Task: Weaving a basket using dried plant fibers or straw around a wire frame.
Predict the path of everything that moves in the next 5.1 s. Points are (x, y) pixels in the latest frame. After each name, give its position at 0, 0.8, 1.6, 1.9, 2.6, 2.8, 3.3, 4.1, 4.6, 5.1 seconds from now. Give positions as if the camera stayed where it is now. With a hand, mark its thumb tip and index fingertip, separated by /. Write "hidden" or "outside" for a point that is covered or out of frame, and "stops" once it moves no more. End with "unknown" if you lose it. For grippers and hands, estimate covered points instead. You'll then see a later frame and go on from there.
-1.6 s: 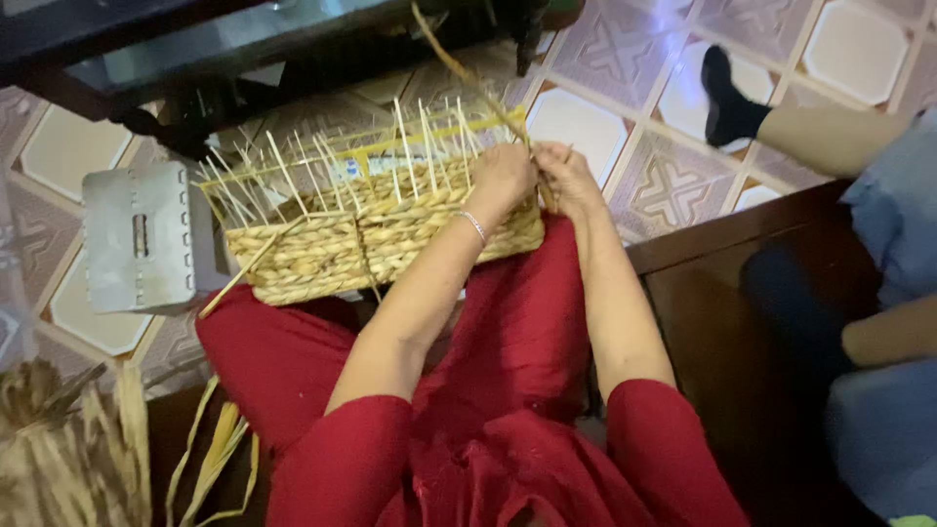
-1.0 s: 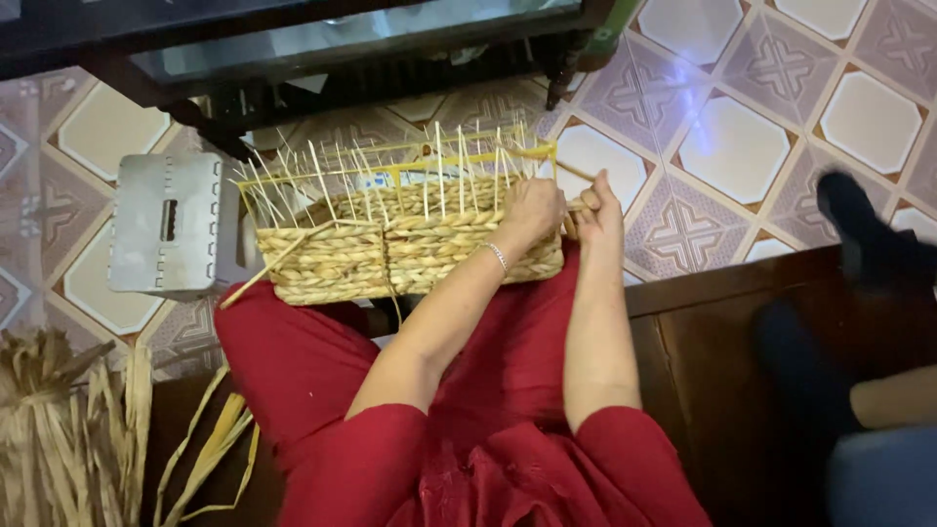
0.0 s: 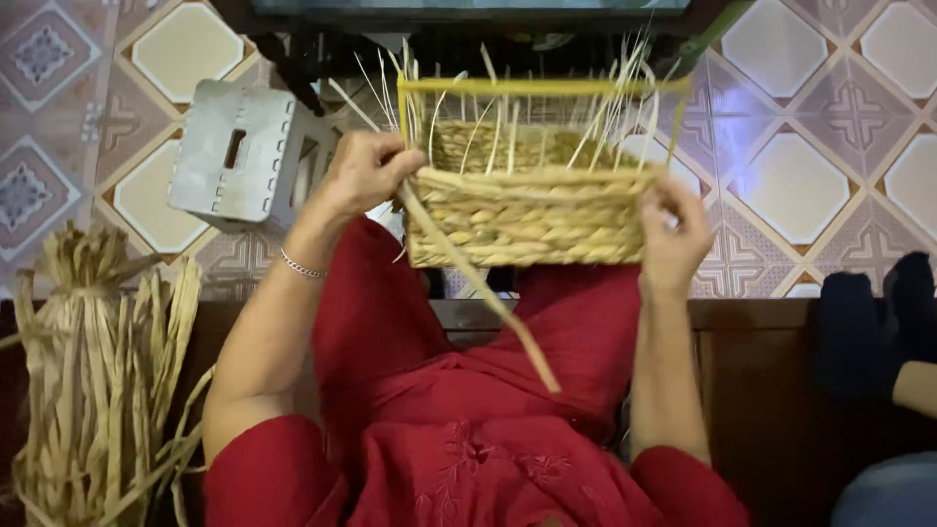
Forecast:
woven basket with yellow wire frame: (531, 179) (496, 206) (504, 204) (506, 197) (512, 203) (513, 198) (514, 197) (517, 194) (513, 193) (510, 190)
left hand: (418, 157)/(413, 169) (392, 196)/(392, 211) (408, 190)/(402, 216) (399, 184)/(384, 153) (440, 232)/(425, 218) (415, 205)/(416, 190) (423, 189)/(418, 166) (431, 212)/(454, 194) (439, 208)/(445, 178) (421, 220)/(424, 211)
right hand: (649, 199)/(661, 182) (427, 299)/(437, 265) (429, 194)/(439, 193) (457, 212)/(491, 212) (455, 182)/(470, 176) (474, 201)/(485, 190) (457, 214)/(468, 204) (468, 210)/(462, 201) (485, 195)/(484, 195) (458, 196)/(473, 194)

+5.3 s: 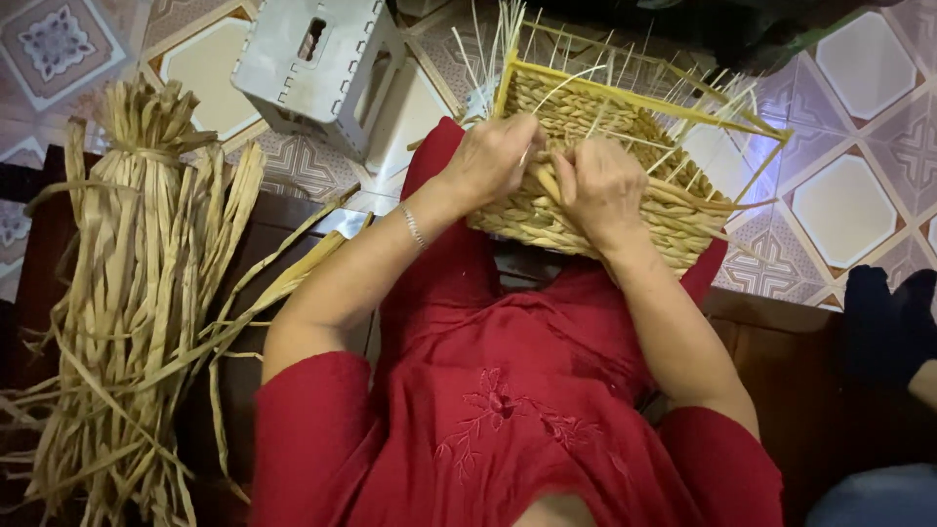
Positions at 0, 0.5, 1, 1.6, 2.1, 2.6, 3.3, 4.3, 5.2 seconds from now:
woven basket with yellow wire frame: (615, 158) (557, 160) (554, 174) (582, 171) (615, 185) (630, 192) stops
long pale dried fiber strand: hidden (273, 290) (300, 274) (388, 238) (526, 244) (695, 252) (709, 239) (692, 272) (645, 306)
left hand: (528, 144)/(530, 137) (401, 166)/(392, 145) (242, 228)/(238, 222) (370, 268)/(374, 260) (464, 212)/(464, 186) (535, 189)/(544, 179) (530, 219)/(527, 212) (580, 182)/(573, 186) (568, 215)/(578, 198)
right hand: (554, 159)/(571, 165) (589, 189)/(599, 192) (561, 193)/(567, 196) (418, 213)/(407, 192) (793, 181)/(771, 166) (594, 195)/(603, 196) (557, 193)/(578, 194) (601, 240)/(611, 225) (605, 206)/(625, 204)

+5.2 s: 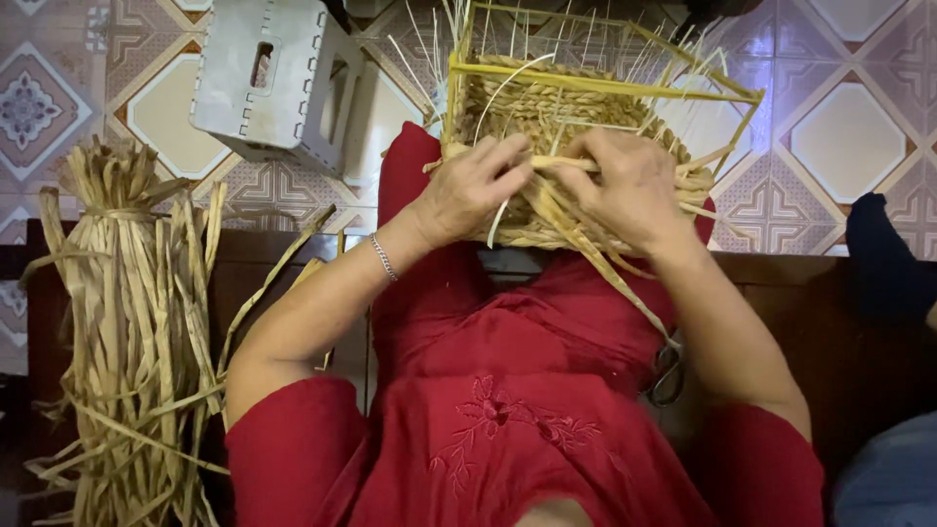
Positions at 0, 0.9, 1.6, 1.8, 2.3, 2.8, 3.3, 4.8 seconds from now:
woven basket with yellow wire frame: (586, 141) (576, 148) (580, 144) (578, 146) (575, 145) (567, 146) stops
long pale dried fiber strand: (603, 263) (576, 229) (708, 166) (700, 200) (697, 236) (690, 215) (609, 273) hidden
left hand: (520, 183)/(525, 163) (539, 171)/(534, 159) (539, 174)/(542, 164) (539, 188)/(527, 182) (545, 151)/(555, 108) (544, 189)/(552, 166) (542, 164)/(540, 151) (434, 136)/(429, 129)
right hand: (555, 165)/(577, 159) (555, 234)/(572, 216) (583, 170)/(596, 154) (563, 169)/(594, 161) (551, 229)/(600, 204) (616, 149)/(623, 142) (572, 178)/(570, 172) (574, 163)/(577, 164)

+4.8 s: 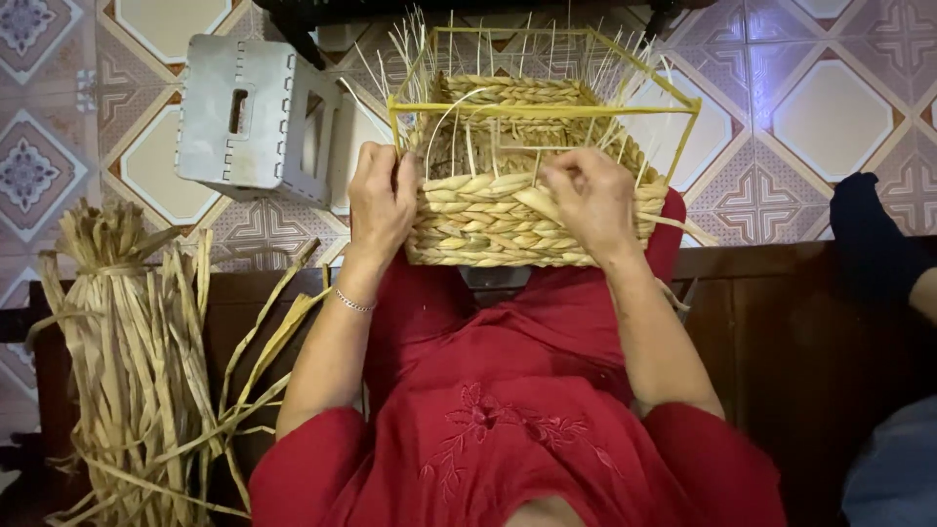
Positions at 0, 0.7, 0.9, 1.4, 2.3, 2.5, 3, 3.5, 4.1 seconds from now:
long pale dried fiber strand: hidden (589, 260) (589, 260) (586, 268) (585, 252) (569, 232) (626, 230) (706, 227) (694, 192)
left hand: (412, 157)/(406, 151) (411, 161)/(403, 164) (421, 157)/(395, 134) (533, 180)/(525, 193) (565, 187)/(553, 193) (574, 184)/(564, 187) (563, 194)/(553, 182) (545, 222)/(571, 191) (546, 200)/(548, 188)
right hand: (548, 172)/(552, 173) (579, 192)/(582, 191) (593, 194)/(580, 183) (607, 218)/(607, 217) (563, 229)/(593, 195) (577, 231)/(584, 208) (554, 241)/(573, 219) (566, 194)/(602, 190) (581, 178)/(604, 172)

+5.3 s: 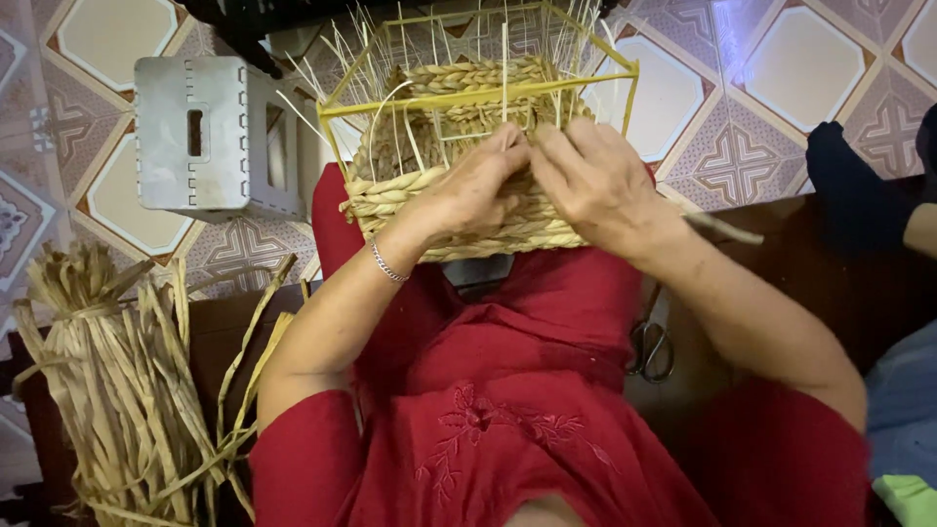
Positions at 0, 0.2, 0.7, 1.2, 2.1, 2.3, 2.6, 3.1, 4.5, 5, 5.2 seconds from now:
black-handled scissors: (650, 337) (650, 337) (650, 337) (650, 337) (650, 337) (650, 337) (650, 337) (650, 337) (642, 324) (731, 268) (671, 218)
long pale dried fiber strand: (681, 217) (606, 261) (603, 242) stops
wide golden dried fiber strand: (275, 334) (275, 334) (275, 334) (275, 334) (223, 317) (379, 278) (484, 228) (640, 223) (623, 214) (594, 206) (581, 197)
thin dried fiber strand: hidden hidden hidden (265, 409) (254, 255) (441, 180) (548, 157) (524, 249) (484, 262) stops
left hand: (515, 198)/(536, 170) (541, 205)/(535, 174) (523, 191)/(522, 180) (521, 148)/(514, 116) (237, 340)/(245, 335) (383, 298)/(382, 273) (473, 243)/(482, 245) (454, 312)/(436, 291) (578, 162)/(586, 150) (561, 127)/(570, 123) (549, 116)/(562, 99)
right hand: (541, 157)/(540, 142) (555, 168)/(579, 170) (534, 161)/(573, 152) (580, 166)/(610, 177) (584, 151)/(595, 163) (518, 220)/(512, 216) (526, 228)/(522, 197) (796, 109)/(783, 115) (633, 357)/(658, 339) (697, 271)/(732, 261) (619, 263)/(702, 197)

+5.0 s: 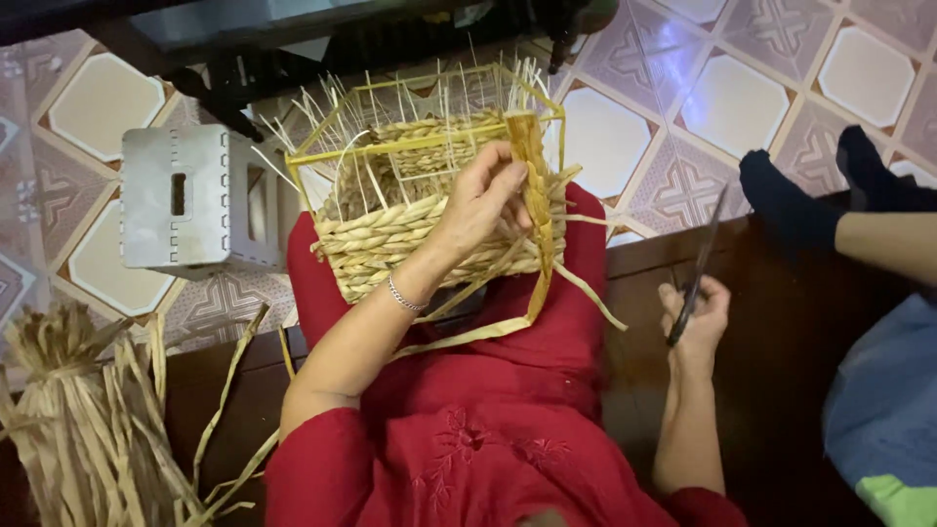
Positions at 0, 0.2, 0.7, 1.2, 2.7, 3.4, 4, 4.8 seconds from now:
black-handled scissors: (694, 285) (621, 240) (529, 206) (535, 218) (597, 329) stops
wide golden dried fiber strand: (540, 227) (530, 219) (524, 208) (519, 219) (472, 204) (421, 160) (413, 166) (403, 178)
left hand: (520, 166)/(528, 162) (509, 157)/(519, 143) (490, 149)/(500, 146) (491, 152)/(502, 147) (384, 119)/(393, 104) (437, 174)/(450, 170) (367, 151)/(385, 124) (378, 153)/(378, 134)
right hand: (664, 290)/(695, 279) (583, 283)/(647, 219) (520, 283)/(565, 181) (532, 264)/(552, 207) (663, 278)/(682, 291) (466, 221)/(474, 198) (513, 206)/(487, 178) (479, 231)/(468, 222)

